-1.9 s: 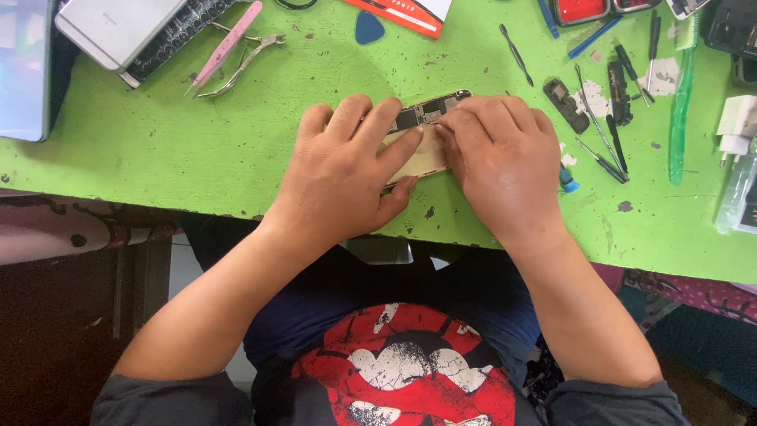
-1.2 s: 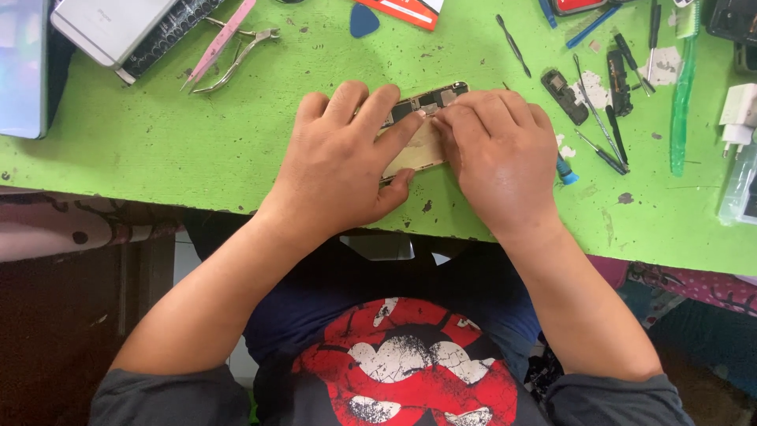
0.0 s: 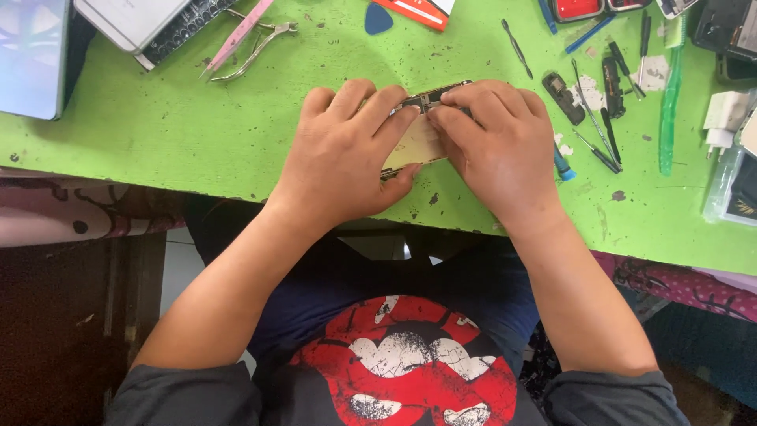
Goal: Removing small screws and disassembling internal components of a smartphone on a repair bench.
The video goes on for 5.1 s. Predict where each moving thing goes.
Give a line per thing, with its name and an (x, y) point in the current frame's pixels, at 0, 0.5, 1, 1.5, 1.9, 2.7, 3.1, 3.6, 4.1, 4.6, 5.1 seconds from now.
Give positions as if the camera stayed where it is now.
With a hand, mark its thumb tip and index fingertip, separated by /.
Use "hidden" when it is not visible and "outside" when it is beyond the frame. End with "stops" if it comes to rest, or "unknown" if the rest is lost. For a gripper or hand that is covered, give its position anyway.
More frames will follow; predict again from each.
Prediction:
opened gold smartphone chassis: (407, 134) (409, 133) (419, 130) (424, 128) (429, 131) (444, 123) (452, 122) (442, 121) (442, 121) (432, 122) (418, 124)
blue precision screwdriver: (559, 163) (559, 163) (559, 163) (559, 163) (559, 163) (559, 163) (559, 163) (559, 163) (559, 163) (559, 163) (576, 143)
left hand: (417, 163)/(411, 108) (416, 164)/(411, 108) (416, 162)/(423, 112) (406, 171)/(428, 110) (411, 171)/(438, 130) (427, 160)/(467, 124) (440, 137)/(452, 109) (426, 122)/(447, 55) (405, 91)/(404, 53) (455, 170)/(446, 99) (532, 53)/(552, 19)
right hand: (437, 106)/(439, 117) (433, 110)/(436, 115) (562, 118)/(571, 131) (607, 130)/(609, 131) (575, 140)/(586, 139) (583, 135)/(584, 138) (581, 112)/(580, 105) (533, 42)/(533, 57) (570, 101)/(570, 106) (571, 150)/(588, 146) (554, 154)/(578, 148)

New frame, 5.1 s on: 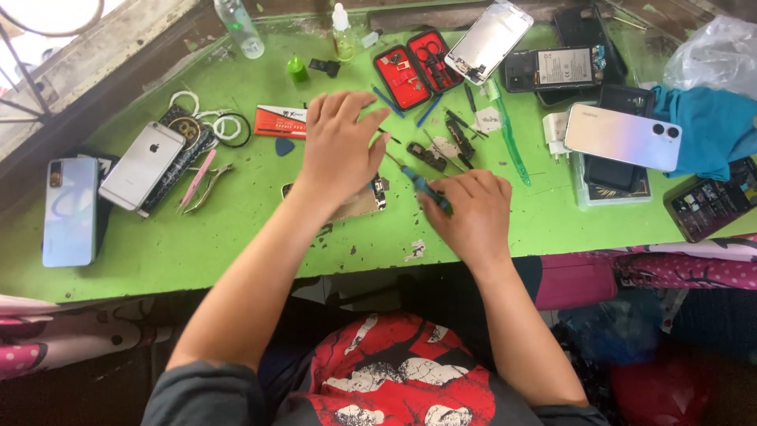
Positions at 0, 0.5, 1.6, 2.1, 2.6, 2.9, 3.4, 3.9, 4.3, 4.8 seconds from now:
blue precision screwdriver: (421, 186) (418, 184) (418, 184) (435, 173) (461, 173) (434, 174) (429, 181) (422, 184) (424, 179) (443, 163)
left hand: (384, 136)/(386, 114) (396, 120)/(393, 95) (407, 84)/(406, 83) (311, 164)/(311, 165) (336, 204)/(343, 209) (347, 204)/(361, 220) (350, 204)/(363, 219) (354, 205)/(368, 214) (344, 196)/(371, 197) (336, 203)/(315, 171)
right hand: (424, 195)/(434, 187) (500, 174)/(503, 176) (434, 195)/(453, 174) (442, 184)/(450, 178) (477, 175)/(475, 162) (413, 185)/(487, 153) (409, 191)/(475, 161) (401, 193)/(464, 164) (405, 187)/(467, 159) (425, 168)/(492, 148)

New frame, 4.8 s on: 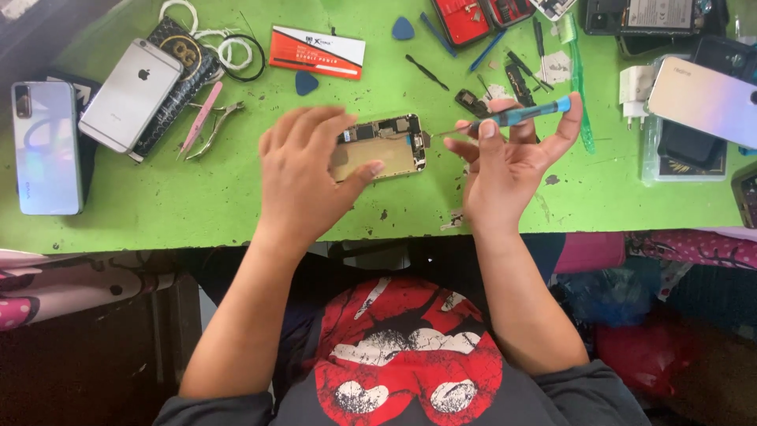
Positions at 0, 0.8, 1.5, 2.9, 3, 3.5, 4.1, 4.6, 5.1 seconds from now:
opened gold smartphone chassis: (367, 150) (370, 156) (382, 168) (375, 158) (373, 157) (370, 155) (363, 154) (358, 150) (340, 133)
blue precision screwdriver: (511, 118) (527, 104) (505, 99) (460, 132) (459, 133) (455, 137) (465, 146) (471, 148) (493, 141)
left hand: (381, 162)/(352, 117) (384, 151)/(389, 142) (375, 167)/(379, 109) (292, 132)/(369, 103) (287, 131)/(371, 104) (287, 130)/(370, 106) (308, 132)/(371, 112) (342, 155)/(346, 111) (347, 163)/(306, 101)
right hand: (490, 123)/(573, 103) (508, 108)/(593, 91) (490, 106)/(573, 85) (446, 139)/(523, 109) (444, 141)/(522, 110) (439, 146)/(518, 115) (449, 156)/(528, 124) (456, 156)/(532, 127) (480, 147)/(558, 122)

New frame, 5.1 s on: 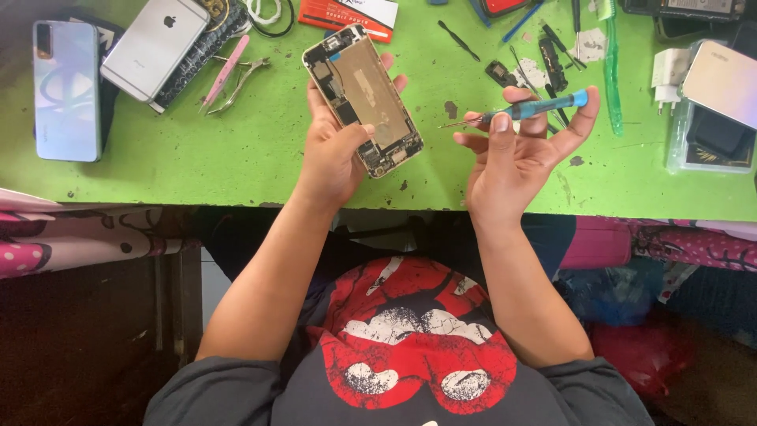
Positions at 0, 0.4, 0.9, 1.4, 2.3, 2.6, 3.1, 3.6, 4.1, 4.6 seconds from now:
opened gold smartphone chassis: (362, 102) (389, 128) (411, 154) stops
blue precision screwdriver: (525, 110) (538, 83) (531, 79) (523, 79) (490, 82) (482, 80) (470, 80) (468, 82) (468, 82) (449, 83)
left hand: (373, 126)/(335, 59) (387, 130)/(366, 51) (373, 113)/(415, 84) (370, 113)/(416, 83) (366, 110)/(423, 78) (364, 107)/(427, 79) (365, 107)/(424, 76) (367, 107)/(424, 75) (367, 107)/(423, 75) (365, 106)/(414, 66)
right hand: (510, 116)/(592, 95) (522, 88)/(609, 73) (507, 86)/(607, 68) (496, 85)/(594, 65) (460, 90)/(562, 67) (453, 89)/(553, 66) (445, 89)/(535, 68) (442, 90)/(531, 75) (444, 91)/(530, 75) (471, 92)/(515, 75)

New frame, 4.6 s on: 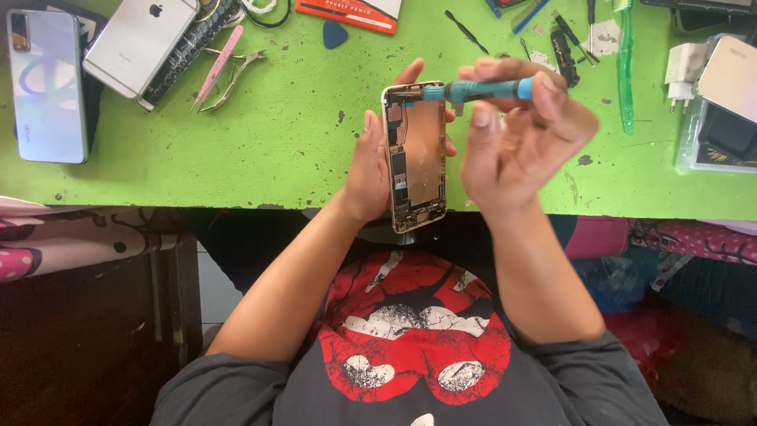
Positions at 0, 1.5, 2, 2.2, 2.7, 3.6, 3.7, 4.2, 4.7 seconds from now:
left hand: (370, 111)/(421, 65) (384, 109)/(423, 66) stops
right hand: (486, 100)/(539, 88) (475, 98)/(525, 93) (473, 106)/(503, 85) (486, 105)/(498, 70) (462, 116)/(486, 70) (469, 103)/(477, 79) (465, 101)/(469, 80) (471, 94)/(474, 81) (465, 102)/(500, 81)

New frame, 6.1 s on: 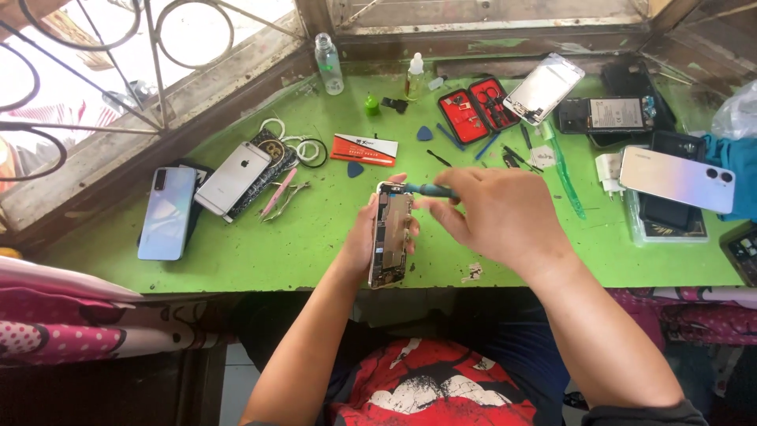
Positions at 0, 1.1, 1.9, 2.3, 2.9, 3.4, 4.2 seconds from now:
blue precision screwdriver: (431, 191) (433, 192) (430, 194) (428, 193) (427, 193) (425, 192) (467, 178)
right hand: (429, 202)/(441, 187) (436, 200)/(446, 188) (434, 202)/(447, 195) (429, 207)/(428, 181) (432, 201)/(442, 188) (429, 199)/(439, 188) (455, 180)/(456, 176)

